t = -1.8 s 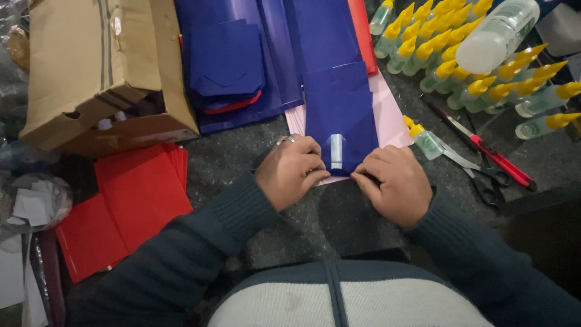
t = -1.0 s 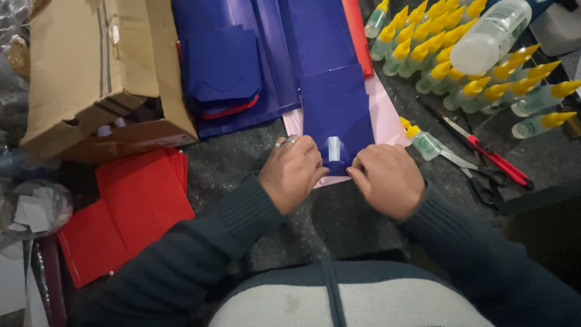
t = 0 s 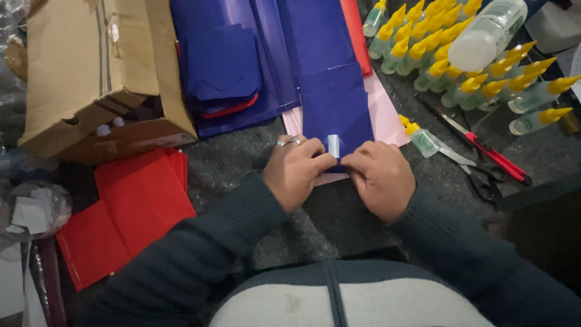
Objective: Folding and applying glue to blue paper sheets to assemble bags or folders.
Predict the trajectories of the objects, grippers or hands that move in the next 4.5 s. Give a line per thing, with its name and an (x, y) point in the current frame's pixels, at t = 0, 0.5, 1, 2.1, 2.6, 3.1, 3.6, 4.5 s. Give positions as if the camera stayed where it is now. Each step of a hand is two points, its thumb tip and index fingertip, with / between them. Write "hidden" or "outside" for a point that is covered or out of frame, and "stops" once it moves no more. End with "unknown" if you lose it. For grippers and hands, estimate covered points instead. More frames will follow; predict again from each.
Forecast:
left hand: (322, 171)/(331, 163) (316, 181)/(324, 166) (307, 192)/(309, 180) (315, 170)/(313, 157) (315, 165)/(316, 156) (313, 166)/(317, 160) (312, 170)/(315, 165) (309, 176)/(311, 176)
right hand: (348, 169)/(347, 163) (362, 189)/(348, 167) (366, 194)/(359, 177) (350, 170)/(350, 154) (351, 161)/(352, 156) (356, 166)/(350, 158) (357, 174)/(346, 161) (371, 170)/(356, 152)

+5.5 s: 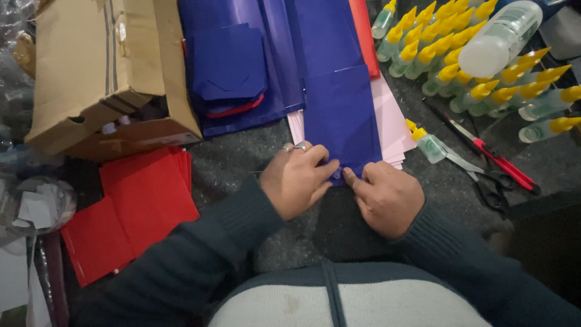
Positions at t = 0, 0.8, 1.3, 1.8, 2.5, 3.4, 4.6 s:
blue paper bag with folded bottom: (340, 143) (340, 143) (340, 143) (338, 142) (341, 141) (337, 150) (212, 50)
left hand: (327, 186)/(336, 162) (318, 185)/(316, 177) (331, 207)/(343, 167) (334, 224)/(341, 169) (330, 237)/(338, 168) (335, 196)/(337, 181) (281, 135)/(277, 119)
right hand: (355, 192)/(342, 174) (356, 189)/(350, 163) (361, 182)/(350, 161) (370, 180)/(378, 174) (339, 235)/(350, 164) (390, 168)/(382, 154) (383, 157)/(383, 145)

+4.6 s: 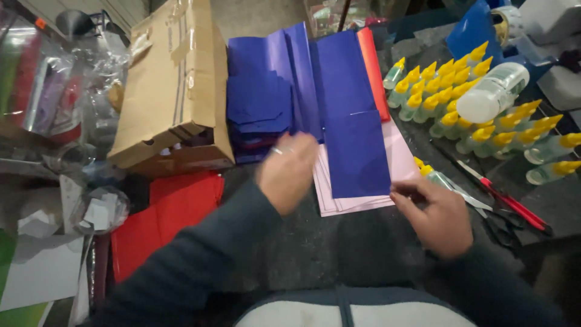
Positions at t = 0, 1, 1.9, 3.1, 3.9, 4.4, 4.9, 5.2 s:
left hand: (304, 171)/(302, 157) (347, 201)/(342, 193) (341, 178)/(329, 178) (339, 182)/(330, 171) (354, 213)/(368, 185) (359, 230)/(369, 184) (361, 210)/(368, 185) (353, 197)/(355, 165)
right hand: (396, 195)/(396, 184) (387, 203)/(370, 186) (380, 184)/(394, 187) (379, 187)/(397, 191) (385, 187)/(387, 173) (397, 211)/(392, 180) (424, 190)/(427, 171) (425, 193)/(446, 168)

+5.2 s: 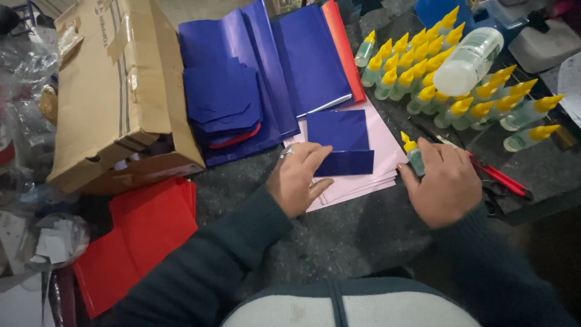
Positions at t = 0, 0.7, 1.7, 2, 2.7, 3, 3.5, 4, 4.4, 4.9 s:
flat blue paper sleeve: (339, 143) (344, 149) (347, 151) stops
left hand: (329, 182)/(328, 148) (323, 186)/(333, 161) (317, 191)/(333, 158) (309, 188)/(328, 154) (310, 186)/(315, 177) (312, 184)/(316, 175) (312, 183)/(317, 173) (310, 186)/(319, 175) (324, 218)/(318, 172) (315, 220)/(313, 173)
right hand: (402, 169)/(420, 141) (363, 187)/(359, 167) (345, 200)/(338, 183) (352, 204)/(335, 187) (354, 203)/(325, 187) (352, 204)/(324, 185) (354, 209)/(326, 186) (354, 206)/(330, 189) (355, 207)/(339, 191) (349, 211)/(339, 190)

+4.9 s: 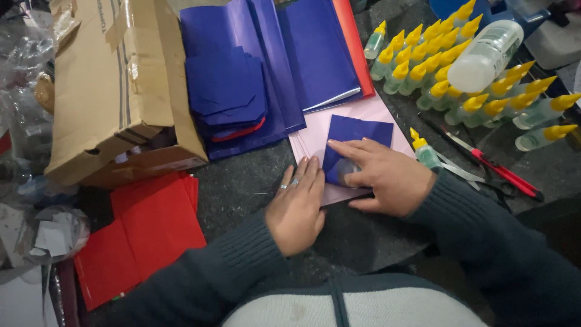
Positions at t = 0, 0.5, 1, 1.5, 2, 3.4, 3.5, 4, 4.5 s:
flat blue paper sleeve: (358, 150) (359, 150) (360, 153) (360, 157) (360, 159) (342, 144) stops
left hand: (320, 215)/(319, 168) (324, 221)/(320, 169) (331, 231)/(322, 172) (313, 211)/(306, 165) (321, 228)/(323, 180) (322, 201)/(330, 176) (322, 202)/(330, 174) (318, 198)/(329, 174) (315, 209)/(327, 180)
right hand: (355, 208)/(347, 186) (356, 211)/(356, 189) (354, 210)/(362, 195) (363, 205)/(359, 197) (361, 206)/(355, 198) (379, 190)/(357, 183) (373, 189)/(358, 182) (360, 197)/(358, 189) (366, 198)/(357, 186)

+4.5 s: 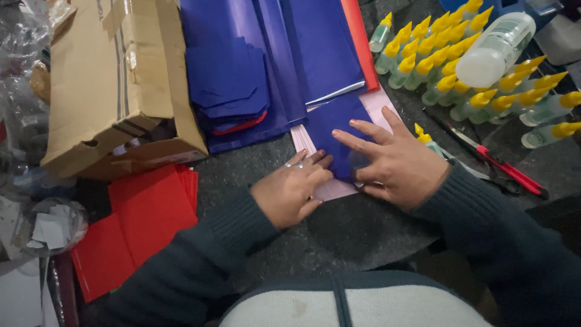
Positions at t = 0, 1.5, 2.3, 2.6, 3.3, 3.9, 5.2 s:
left hand: (316, 203)/(329, 175) (327, 218)/(338, 173) (327, 216)/(339, 175) (329, 218)/(339, 176) (331, 212)/(338, 173) stops
right hand: (368, 193)/(360, 181) (365, 161)/(371, 146) (362, 153)/(370, 139) (370, 178)/(372, 169) (366, 187)/(376, 181) (354, 187)/(351, 171) (356, 201)/(352, 177)

